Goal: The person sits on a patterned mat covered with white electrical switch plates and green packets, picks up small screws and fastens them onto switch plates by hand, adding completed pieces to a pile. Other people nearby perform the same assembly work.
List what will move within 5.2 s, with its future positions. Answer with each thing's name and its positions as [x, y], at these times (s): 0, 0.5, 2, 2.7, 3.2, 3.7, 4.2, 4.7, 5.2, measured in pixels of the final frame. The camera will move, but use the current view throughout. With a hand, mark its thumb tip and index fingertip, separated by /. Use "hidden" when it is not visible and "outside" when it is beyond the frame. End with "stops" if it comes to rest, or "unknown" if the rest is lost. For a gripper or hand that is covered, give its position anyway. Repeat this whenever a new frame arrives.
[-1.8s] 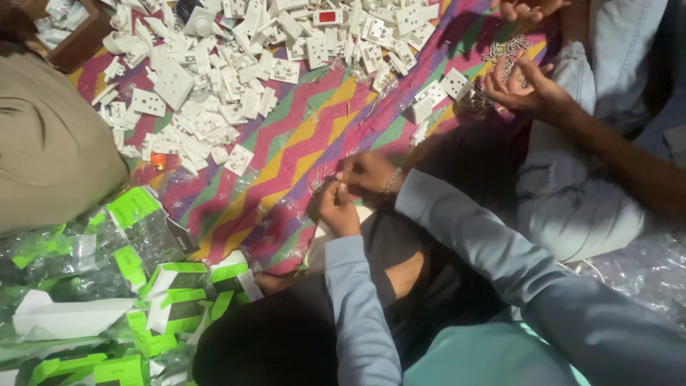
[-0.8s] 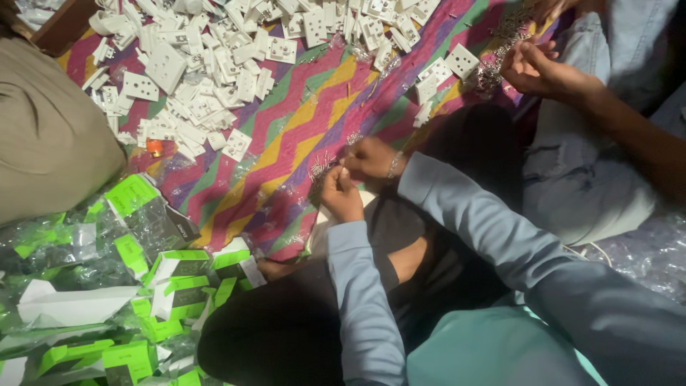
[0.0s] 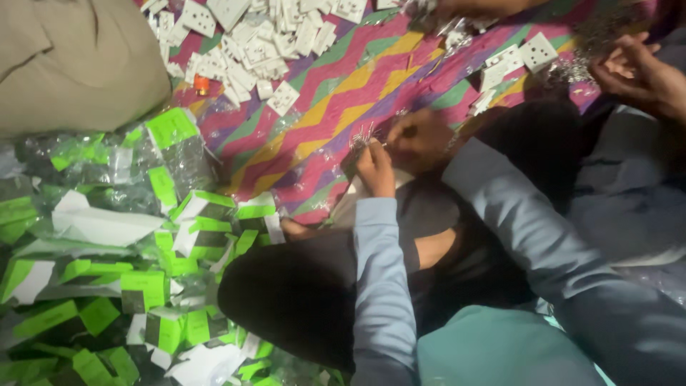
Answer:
small metal screws: [372, 143] [373, 144] [404, 138] [393, 138] [394, 137] [406, 125] [399, 135] [405, 142] [407, 132]
left hand: [373, 141]/[382, 152] [379, 141]/[377, 155] [400, 142]/[400, 140] [393, 142]/[395, 141] [395, 140]/[397, 141] [400, 136]/[400, 131] [397, 137]/[395, 137] [404, 143]/[401, 141] [405, 134]/[402, 131]
right hand: [396, 142]/[396, 139] [400, 112]/[399, 103] [406, 139]/[410, 136] [398, 137]/[401, 143] [402, 139]/[409, 145] [408, 128]/[411, 132] [405, 142]/[404, 137] [412, 137]/[405, 128] [416, 128]/[419, 133]

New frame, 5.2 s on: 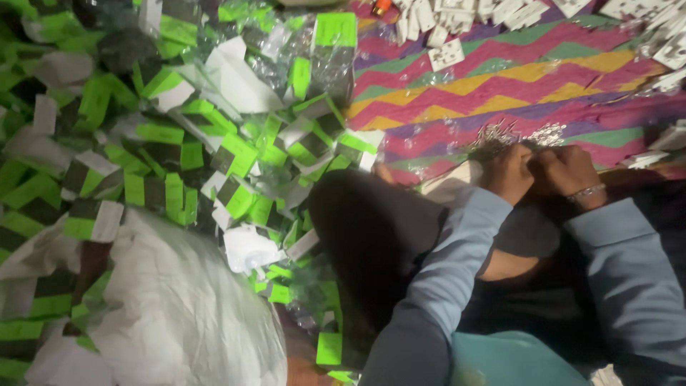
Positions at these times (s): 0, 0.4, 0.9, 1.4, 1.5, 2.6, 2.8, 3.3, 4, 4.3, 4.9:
small metal screws: [531, 153] [540, 145] [555, 138] [525, 146] [518, 146] [494, 129] [496, 129] [493, 127] [496, 129] [494, 130] [476, 142]
left hand: [530, 153]/[529, 148] [541, 137]/[536, 143] [554, 133]/[548, 137] [529, 131]/[530, 135] [523, 134]/[526, 144] [495, 122]/[501, 142] [497, 123]/[504, 138] [494, 124]/[505, 131] [493, 127]/[499, 131] [492, 130]/[500, 131] [486, 139]/[481, 143]
right hand: [541, 153]/[539, 160] [550, 155]/[549, 156] [551, 145]/[552, 147] [529, 155]/[532, 149] [522, 153]/[523, 151] [507, 140]/[503, 140] [505, 140]/[502, 137] [503, 142]/[501, 139] [508, 139]/[505, 140] [508, 139]/[506, 138] [520, 140]/[520, 140]

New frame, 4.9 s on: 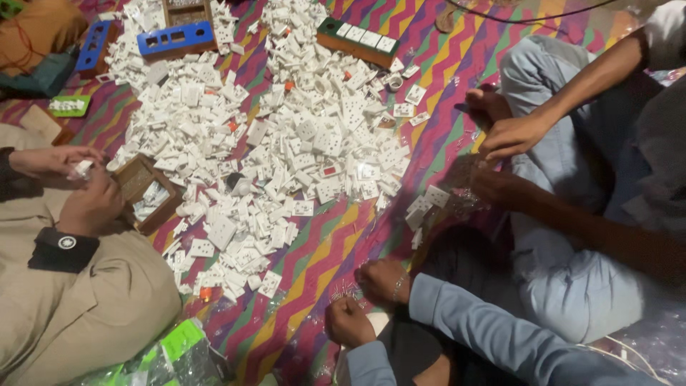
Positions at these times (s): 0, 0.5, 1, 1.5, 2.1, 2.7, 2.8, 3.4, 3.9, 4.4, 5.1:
small metal screws: [345, 305] [353, 303] [377, 301] [387, 296] [335, 330] [345, 309] [366, 294] [368, 283] [372, 287] stops
left hand: [349, 297]/[348, 303] [354, 296]/[353, 299] [378, 293]/[376, 293] [387, 291]/[386, 292] [340, 328]/[345, 322] [344, 307]/[341, 306] [366, 289]/[364, 287] [370, 285]/[364, 276] [373, 285]/[374, 280] [373, 284]/[380, 287] [370, 289]/[378, 289]
right hand: [362, 282]/[363, 281] [364, 271]/[363, 265] [330, 226]/[329, 222] [317, 222]/[319, 219] [340, 220]/[336, 214] [372, 263]/[376, 261] [382, 275]/[385, 273] [377, 287]/[372, 288] stops

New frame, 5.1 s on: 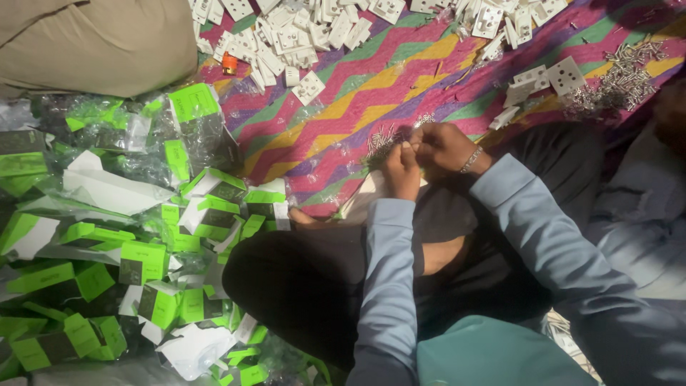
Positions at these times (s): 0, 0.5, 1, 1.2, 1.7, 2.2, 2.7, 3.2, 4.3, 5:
small metal screws: [409, 143] [408, 144] [409, 144] [408, 143] [403, 143] [410, 142] [407, 141] [403, 143] [389, 147] [403, 129]
left hand: [407, 142]/[413, 145] [409, 146]/[414, 149] [405, 145]/[410, 143] [406, 144]/[412, 141] [397, 140]/[414, 155] [407, 141]/[411, 143] [403, 143]/[410, 145] [399, 144]/[410, 149] [399, 140]/[393, 141] [402, 126]/[400, 116]
right hand: [414, 147]/[415, 145] [414, 143]/[419, 149] [410, 145]/[413, 147] [413, 146]/[415, 148] [413, 154]/[410, 154] [415, 145]/[413, 144] [413, 147]/[412, 145] [413, 152]/[413, 150] [397, 91]/[394, 89] [400, 124]/[396, 122]

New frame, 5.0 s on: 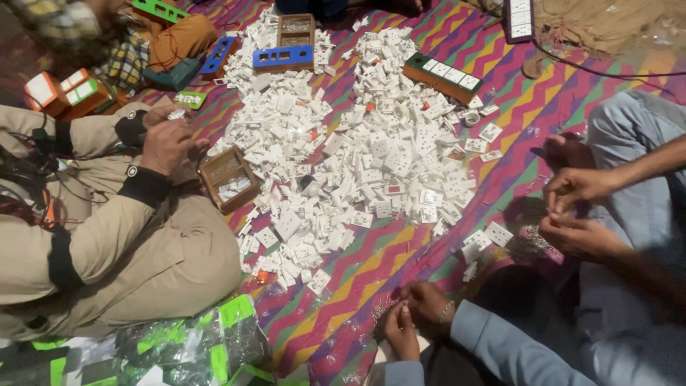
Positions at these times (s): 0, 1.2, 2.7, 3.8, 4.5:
small metal screws: [405, 303] [407, 318] [383, 321] [387, 325] [390, 325]
left hand: [404, 301]/[401, 293] [408, 313]/[407, 311] [389, 314]/[394, 326] [391, 321]/[397, 331] [396, 321]/[398, 328]
right hand: [400, 300]/[396, 299] [402, 306]/[403, 296] [404, 306]/[404, 301] [425, 227]/[427, 224] [404, 228]/[403, 221]

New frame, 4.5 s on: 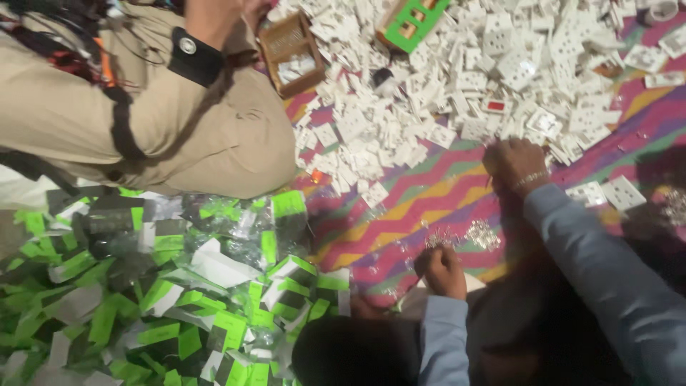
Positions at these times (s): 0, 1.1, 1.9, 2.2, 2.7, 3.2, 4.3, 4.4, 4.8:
small metal screws: [441, 249] [466, 233] [467, 234] [465, 235] [464, 236] [467, 240] [463, 237] [463, 238] [453, 236]
left hand: [448, 247]/[448, 253] [466, 226]/[470, 230] [464, 230]/[469, 230] [466, 230]/[468, 229] [461, 229]/[465, 229] [468, 239]/[467, 238] [463, 236]/[463, 238] [463, 237]/[464, 238] [453, 233]/[459, 238]
right hand: [489, 150]/[490, 142] [469, 234]/[467, 228] [467, 230]/[470, 231] [466, 233]/[468, 235] [466, 236]/[463, 233] [472, 243]/[470, 234] [460, 235]/[465, 237] [459, 236]/[466, 240] [457, 235]/[461, 234]

